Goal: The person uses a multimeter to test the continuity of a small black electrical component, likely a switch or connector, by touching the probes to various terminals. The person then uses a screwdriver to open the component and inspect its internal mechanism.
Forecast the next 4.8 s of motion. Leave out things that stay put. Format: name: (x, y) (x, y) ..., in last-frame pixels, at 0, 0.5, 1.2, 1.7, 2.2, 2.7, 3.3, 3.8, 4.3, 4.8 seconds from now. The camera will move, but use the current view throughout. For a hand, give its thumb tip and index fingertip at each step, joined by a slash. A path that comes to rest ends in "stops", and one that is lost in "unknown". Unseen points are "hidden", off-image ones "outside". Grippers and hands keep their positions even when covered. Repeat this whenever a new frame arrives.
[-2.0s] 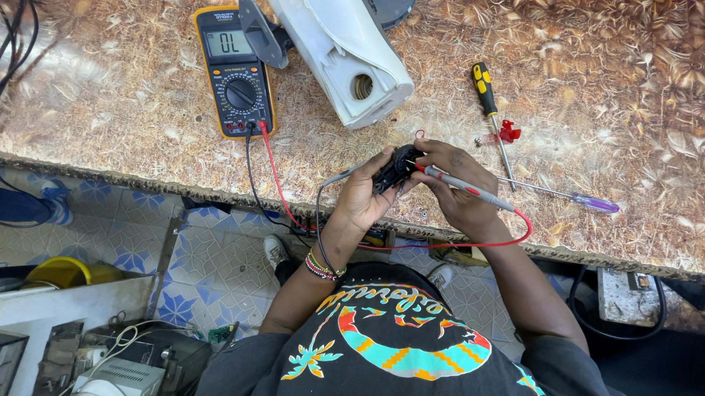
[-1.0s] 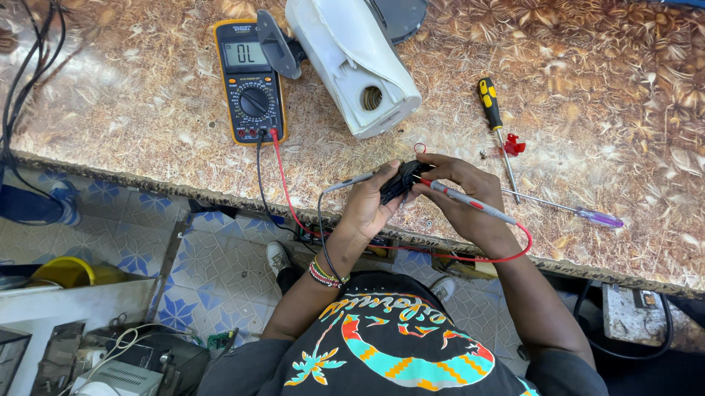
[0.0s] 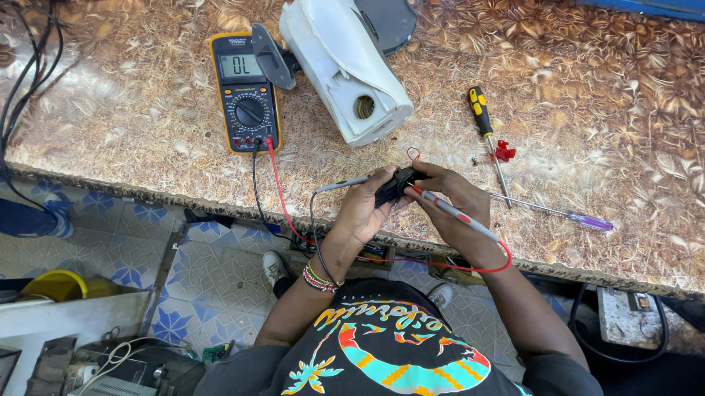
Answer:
black switch connector with wires: (397, 186) (397, 183) (397, 184) (397, 182) (397, 184) (396, 185) (395, 185) (399, 183) (407, 188) (423, 186)
red multimeter probe: (454, 212) (455, 211) (459, 209) (461, 208) (457, 208) (455, 215) (453, 218) (484, 207) (470, 218) (489, 226)
black multimeter probe: (344, 185) (343, 185) (343, 186) (343, 185) (344, 183) (342, 184) (342, 183) (344, 182) (356, 211) (344, 217)
left hand: (393, 169)/(395, 175) (391, 165)/(396, 170) (393, 165)/(398, 170) (392, 164)/(399, 169) (394, 166)/(397, 171) (393, 167)/(394, 174) (394, 166)/(395, 173) (395, 163)/(401, 166) (397, 181)/(394, 173) (369, 175)/(389, 165)
right hand: (409, 190)/(413, 185) (410, 187)/(412, 178) (409, 188)/(415, 181) (412, 187)/(415, 178) (407, 190)/(411, 180) (407, 189)/(412, 181) (409, 189)/(414, 185) (427, 187)/(439, 182) (428, 188)/(407, 187) (455, 185)/(429, 181)

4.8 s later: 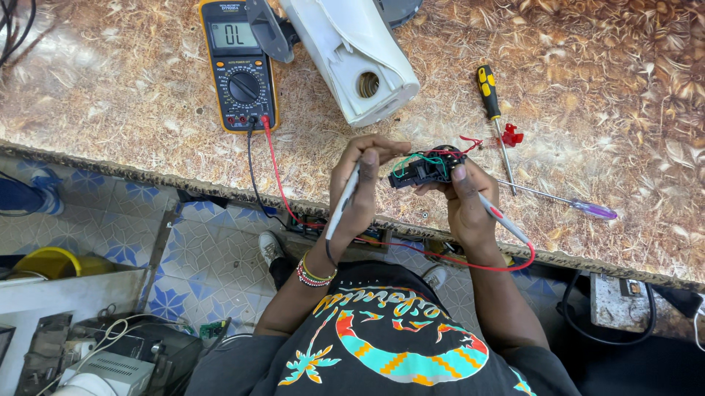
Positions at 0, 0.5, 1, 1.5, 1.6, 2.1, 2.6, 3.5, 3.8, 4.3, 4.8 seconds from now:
black switch connector with wires: (426, 168) (432, 166) (434, 161) (421, 170) (422, 171) (424, 174) (429, 171) (440, 175) (440, 173) (444, 179) (443, 182)
red multimeter probe: (495, 211) (493, 212) (496, 209) (474, 201) (479, 201) (478, 210) (484, 210) (480, 214) (481, 218) (481, 221) (492, 226)
black multimeter probe: (344, 199) (351, 196) (347, 191) (339, 180) (341, 180) (345, 182) (346, 184) (358, 204) (359, 210) (356, 205) (347, 204)
left hand: (371, 156)/(392, 145) (408, 174)/(388, 163) (409, 170)/(388, 160) (398, 166)/(391, 163) (399, 165)/(397, 165) (403, 167)/(404, 168) (405, 168)/(391, 167) (423, 177)/(397, 182) (422, 183)/(393, 178) (423, 184)/(394, 185) (417, 191)/(385, 183)
right hand: (461, 168)/(433, 163) (459, 167)/(432, 163) (461, 162)/(431, 165) (452, 164)/(438, 145) (457, 166)/(440, 142) (446, 178)/(440, 145) (455, 178)/(446, 147) (447, 183)/(457, 154) (448, 182)/(460, 160) (451, 187)/(465, 176) (472, 183)/(470, 181)

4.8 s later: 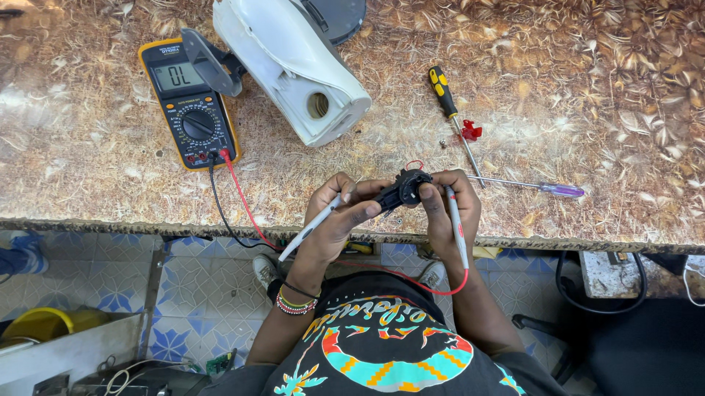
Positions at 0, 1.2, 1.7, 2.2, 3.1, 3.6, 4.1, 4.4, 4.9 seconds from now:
black switch connector with wires: (402, 190) (398, 185) (387, 180) (398, 192) (400, 199) (403, 202) stops
black multimeter probe: (311, 227) (314, 231) (330, 251) (337, 265) (340, 277) (344, 284) (344, 280) (341, 277) (333, 273)
left hand: (377, 203)/(346, 200) (375, 199)/(346, 206) (366, 198)/(349, 219) (377, 211)/(364, 233) (380, 227)/(371, 246) (385, 235)/(377, 250) (390, 232)/(373, 248) (384, 228)/(363, 244) (381, 225)/(355, 239)
right hand: (430, 187)/(430, 184) (431, 187)/(435, 176) (418, 199)/(413, 166) (407, 213)/(428, 172) (415, 218)/(426, 174) (413, 222)/(425, 178) (419, 222)/(430, 176) (418, 221)/(432, 179) (419, 218)/(427, 187)

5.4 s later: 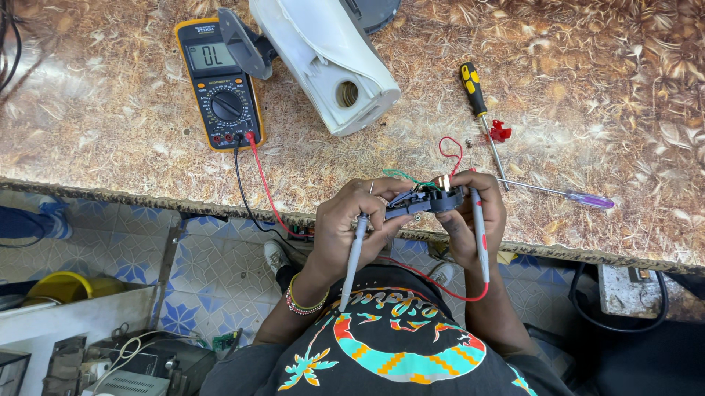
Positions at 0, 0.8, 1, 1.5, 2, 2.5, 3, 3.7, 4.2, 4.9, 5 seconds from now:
black switch connector with wires: (426, 200) (402, 172) (402, 173) (407, 177) (411, 183) (411, 181) (410, 175) (410, 173) (415, 173) (413, 179) (414, 180)
red multimeter probe: (480, 233) (481, 227) (485, 224) (499, 223) (505, 226) (508, 226) (485, 225) (459, 214) (458, 214) (468, 204) (472, 204)
black multimeter probe: (354, 261) (340, 225) (339, 227) (342, 230) (341, 234) (341, 235) (349, 234) (366, 239) (376, 240) (361, 238) (337, 237)
left hand: (412, 216)/(382, 227) (392, 179)/(361, 188) (391, 181)/(363, 189) (395, 186)/(367, 193) (401, 190)/(368, 198) (402, 191)/(367, 199) (405, 189)/(372, 199) (411, 188)/(383, 200) (412, 187)/(392, 201) (419, 208)/(392, 201) (354, 199)/(391, 192)
right hand: (444, 211)/(457, 185) (445, 201)/(464, 179) (435, 206)/(445, 192) (441, 195)/(451, 186) (449, 199)/(458, 189) (452, 197)/(461, 187) (434, 198)/(444, 187) (432, 186)/(440, 153) (437, 175)/(439, 152) (434, 182)/(441, 156) (437, 182)/(444, 156)

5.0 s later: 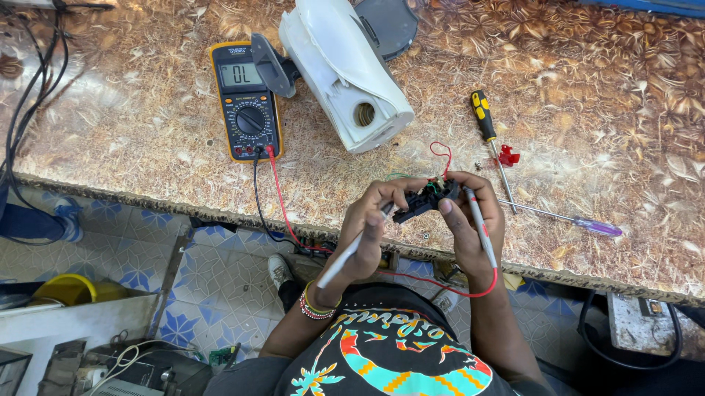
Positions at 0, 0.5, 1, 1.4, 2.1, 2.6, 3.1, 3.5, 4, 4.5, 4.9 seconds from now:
black switch connector with wires: (426, 199) (439, 192) (445, 185) (440, 185) (433, 181) (432, 185) (434, 186) (436, 187) (429, 182) stops
red multimeter probe: (481, 225) (491, 225) (495, 226) (493, 227) (516, 231) (493, 227) (490, 224) (492, 225) (518, 235) (546, 229) (513, 241)
black multimeter probe: (351, 249) (349, 223) (366, 219) (374, 222) (355, 210) (363, 224) (362, 223) (364, 219) (357, 212) stops
left hand: (371, 212)/(404, 209) (399, 223)/(384, 202) (413, 203)/(406, 192) (417, 208)/(408, 197) (398, 199)/(397, 192) (406, 207)/(400, 197) (408, 211)/(404, 200) (410, 213)/(407, 202) (395, 201)/(396, 193) stops
right hand: (448, 202)/(455, 177) (460, 204)/(473, 178) (453, 204)/(477, 177) (453, 203)/(474, 179) (512, 213)/(496, 171) (458, 203)/(476, 181) (455, 200)/(472, 180) (456, 200)/(474, 179) (503, 206)/(498, 175) (515, 213)/(494, 199) (474, 212)/(489, 198)

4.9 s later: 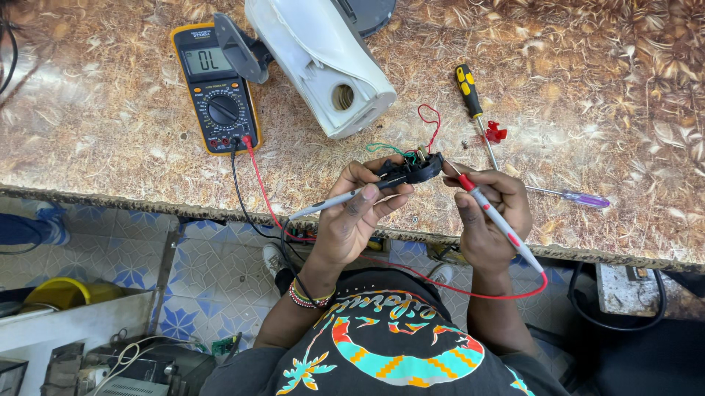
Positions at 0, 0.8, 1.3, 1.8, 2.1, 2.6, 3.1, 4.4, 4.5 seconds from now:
black switch connector with wires: (411, 171) (410, 169) (408, 169) (423, 178) (421, 177) (417, 175) (411, 169) (399, 183) (400, 183)
red multimeter probe: (498, 221) (508, 220) (511, 224) (481, 211) (475, 212) (470, 210) (465, 213) (446, 209) (447, 209)
black multimeter probe: (336, 200) (335, 205) (338, 214) (357, 226) (360, 224) (343, 225) (359, 225) (330, 201) (330, 200)
left hand: (372, 190)/(374, 182) (376, 193)/(376, 184) (380, 200)/(377, 188) (403, 214)/(396, 199) (409, 210)/(404, 195) (387, 207)/(377, 193) (404, 211)/(396, 196) (376, 175)/(378, 176) (376, 174)/(378, 174)
right hand: (458, 194)/(473, 178) (471, 198)/(465, 188) (482, 186)/(473, 169) (431, 199)/(466, 160) (422, 199)/(456, 168) (422, 194)/(456, 164) (418, 194)/(453, 163) (402, 190)/(420, 162) (403, 190)/(422, 162)

